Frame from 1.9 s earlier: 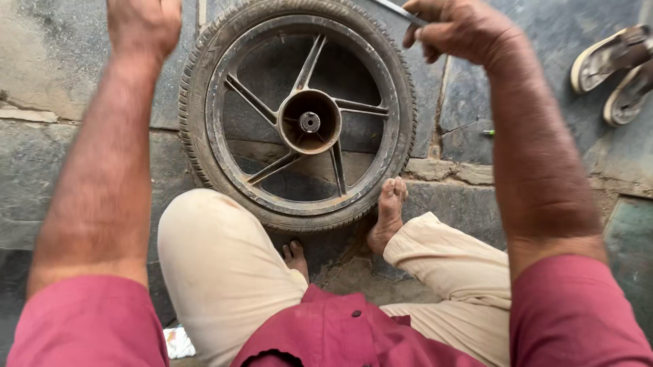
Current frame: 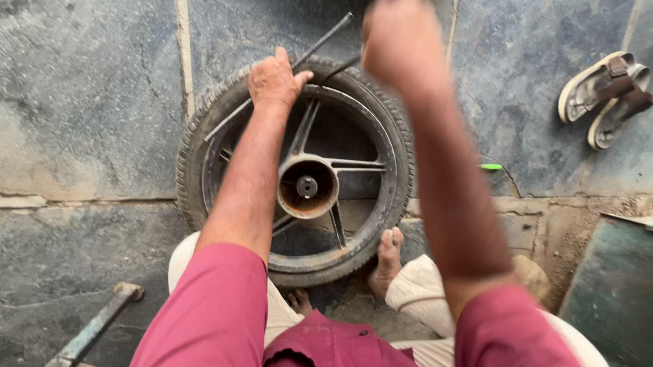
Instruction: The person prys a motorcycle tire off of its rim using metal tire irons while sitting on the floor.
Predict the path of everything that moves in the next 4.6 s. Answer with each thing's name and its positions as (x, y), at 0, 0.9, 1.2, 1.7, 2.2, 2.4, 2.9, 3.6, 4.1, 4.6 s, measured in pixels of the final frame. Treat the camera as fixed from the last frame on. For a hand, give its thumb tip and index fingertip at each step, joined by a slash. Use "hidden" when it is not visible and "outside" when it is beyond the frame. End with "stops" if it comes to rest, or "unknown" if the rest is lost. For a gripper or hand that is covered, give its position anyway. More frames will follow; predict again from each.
motorcycle wheel with dusty tire: (305, 185) (305, 185) (305, 185) (305, 185) (305, 185) (305, 185) (312, 201) (303, 175) (306, 180) (287, 184)
ribbed rebar tire iron: (278, 79) (219, 77) (248, 42) (313, 85) (323, 99) (325, 102) (309, 145) (307, 131) (310, 136) (286, 140)
smooth tire iron with loop handle: hidden (353, 104) (352, 105) (355, 101) (353, 104) (353, 107) (350, 141) (350, 121) (364, 123) (336, 126)
left hand: (310, 76)/(282, 65) (265, 77)/(264, 78) (292, 65)/(290, 61) (294, 79)/(288, 67) (323, 79)/(314, 70) (326, 95)/(314, 89) (315, 164)/(312, 170) (313, 183)/(293, 167) (316, 186)/(269, 181) (293, 184)/(245, 179)

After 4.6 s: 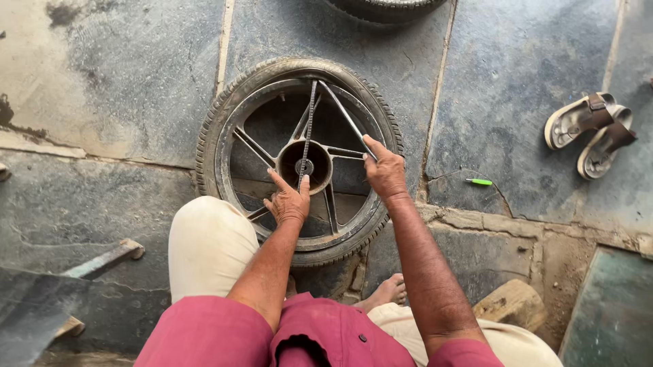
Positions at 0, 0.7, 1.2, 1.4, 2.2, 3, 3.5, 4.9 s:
motorcycle wheel with dusty tire: (303, 165) (287, 165) (286, 158) (295, 153) (294, 166) (291, 164) (290, 163) (294, 173)
ribbed rebar tire iron: (307, 138) (292, 136) (295, 111) (298, 118) (294, 136) (304, 140) (310, 140) (318, 155)
smooth tire iron with loop handle: (351, 121) (285, 120) (185, 160) (199, 207) (426, 208) (436, 205) (458, 181) (440, 211)
left hand: (308, 178)/(266, 168) (291, 175)/(248, 166) (289, 173)/(266, 171) (291, 166)/(260, 161) (290, 172)/(255, 159) (283, 169)/(257, 142) (281, 162)/(255, 164) (291, 168)/(259, 168)
right hand: (368, 152)/(367, 133) (321, 122)/(321, 113) (199, 157)/(208, 168) (216, 198)/(216, 200) (450, 212)/(449, 205) (462, 209)/(461, 200) (500, 193)/(492, 191) (472, 216)/(468, 215)

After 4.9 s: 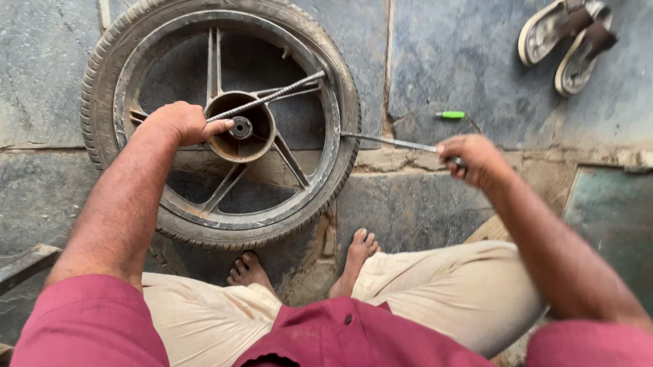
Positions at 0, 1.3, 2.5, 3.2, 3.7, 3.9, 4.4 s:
motorcycle wheel with dusty tire: (238, 126) (244, 120) (232, 107) (234, 114) (232, 111) stops
ribbed rebar tire iron: (262, 100) (264, 91) (239, 69) (250, 80) (251, 76) (244, 68) (243, 68)
smooth tire iron with loop handle: (406, 145) (278, 152) (383, 115) (411, 155) (405, 144) (402, 126) (406, 99)
left hand: (232, 120)/(196, 126) (237, 120)/(208, 122) (220, 108)/(192, 120) (228, 111)/(197, 125) (228, 102)/(196, 97) (225, 98)/(201, 108) (221, 100)/(204, 119)
right hand: (439, 146)/(436, 145) (225, 182)/(228, 181) (422, 145)/(410, 144) (452, 168)/(439, 159) (445, 156)/(435, 154) (435, 140)/(432, 146) (439, 100)/(439, 106)

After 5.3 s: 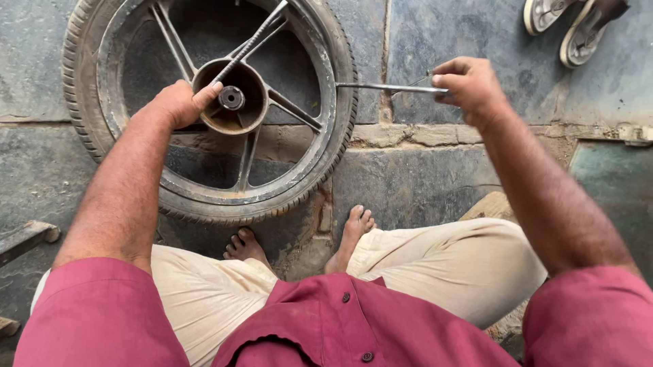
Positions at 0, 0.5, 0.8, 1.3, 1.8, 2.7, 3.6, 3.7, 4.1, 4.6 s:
ribbed rebar tire iron: (245, 50) (249, 48) (244, 48) (241, 50) (241, 55) (207, 72) (226, 64) (224, 74) (214, 66) (215, 69)
smooth tire iron with loop handle: (406, 89) (359, 92) (327, 110) (289, 131) (369, 119) (380, 114) (377, 111) (384, 124) (390, 114) (408, 120)
left hand: (224, 87)/(198, 104) (224, 85)/(201, 101) (224, 81)/(203, 101) (220, 84)/(205, 96) (220, 84)/(184, 85) (254, 134)/(202, 54) (264, 131)/(214, 56) (263, 132)/(213, 57) (256, 123)/(208, 48) (259, 122)/(211, 47)
right hand: (438, 78)/(435, 76) (354, 91)/(363, 102) (311, 82)/(313, 102) (224, 180)/(229, 180) (384, 119)/(372, 107) (410, 137)/(404, 130) (426, 136)/(417, 125) (434, 144)/(422, 132) (448, 136)/(430, 121) (469, 133)/(449, 119)

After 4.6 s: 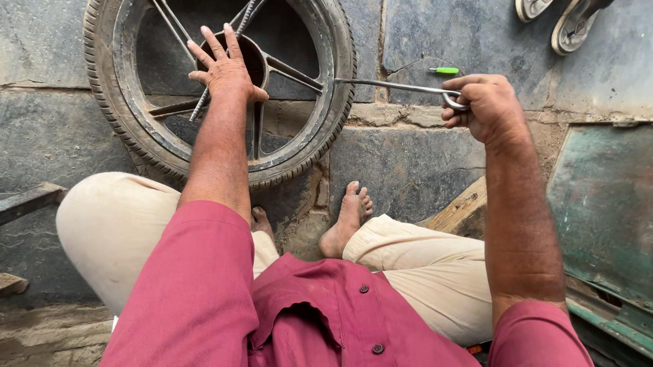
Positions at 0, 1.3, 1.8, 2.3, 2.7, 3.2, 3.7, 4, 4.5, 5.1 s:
motorcycle wheel with dusty tire: (231, 67) (238, 54) (245, 52) (249, 56) (251, 56) (251, 59) (248, 59) (253, 61) (254, 66) (252, 74)
ribbed rebar tire iron: (229, 45) (249, 27) (262, 9) (264, 13) (262, 13) (261, 17) (254, 9) (255, 8) (262, 25) (225, 28)
smooth tire iron with loop handle: (408, 88) (395, 115) (396, 117) (393, 115) (377, 105) (381, 105) (385, 114) (340, 80) (295, 63) outside
left hand: (268, 97)/(225, 24) (271, 98)/(248, 22) (276, 96)/(256, 19) (281, 95)/(260, 20) (281, 94)/(260, 20) (280, 93)/(261, 20) (281, 92)/(256, 19) (286, 91)/(252, 20) (266, 78)/(250, 47) (268, 62)/(211, 21)
right hand: (464, 97)/(446, 86) (430, 126)/(426, 122) (429, 130)/(425, 127) (428, 131)/(422, 126) (392, 112)/(386, 108) (395, 109)/(395, 102) (404, 127)/(401, 122) (341, 87)/(347, 88) (216, 52)/(221, 51) outside

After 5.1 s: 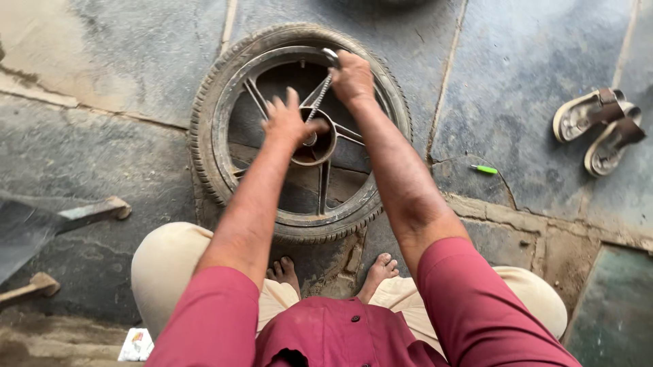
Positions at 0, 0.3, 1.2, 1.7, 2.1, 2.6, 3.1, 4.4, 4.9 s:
motorcycle wheel with dusty tire: (306, 136) (300, 134) (294, 133) (285, 124) (292, 109) (290, 109) (280, 107) (304, 157) (307, 155)
ribbed rebar tire iron: (309, 117) (278, 132) (278, 132) (278, 132) (278, 132) (278, 132) (278, 132) hidden hidden
smooth tire iron with loop handle: (337, 63) (383, 87) (376, 166) (364, 151) (390, 136) (408, 154) (421, 161) (406, 186) (404, 186)
left hand: (323, 130)/(285, 88) (242, 123)/(193, 107) (246, 168)/(218, 193) (243, 193)/(232, 217) (246, 180)/(229, 194) (349, 192)/(334, 171) (354, 197)/(336, 170) (362, 185)/(337, 168) (364, 187)/(341, 170)
right hand: (330, 67)/(336, 62) (382, 52)/(382, 51) (379, 157)/(376, 148) (373, 142)/(372, 134) (408, 126)/(409, 119) (426, 141)/(426, 133) (455, 168)/(450, 158) (443, 199)/(436, 192) (443, 204)/(437, 198)

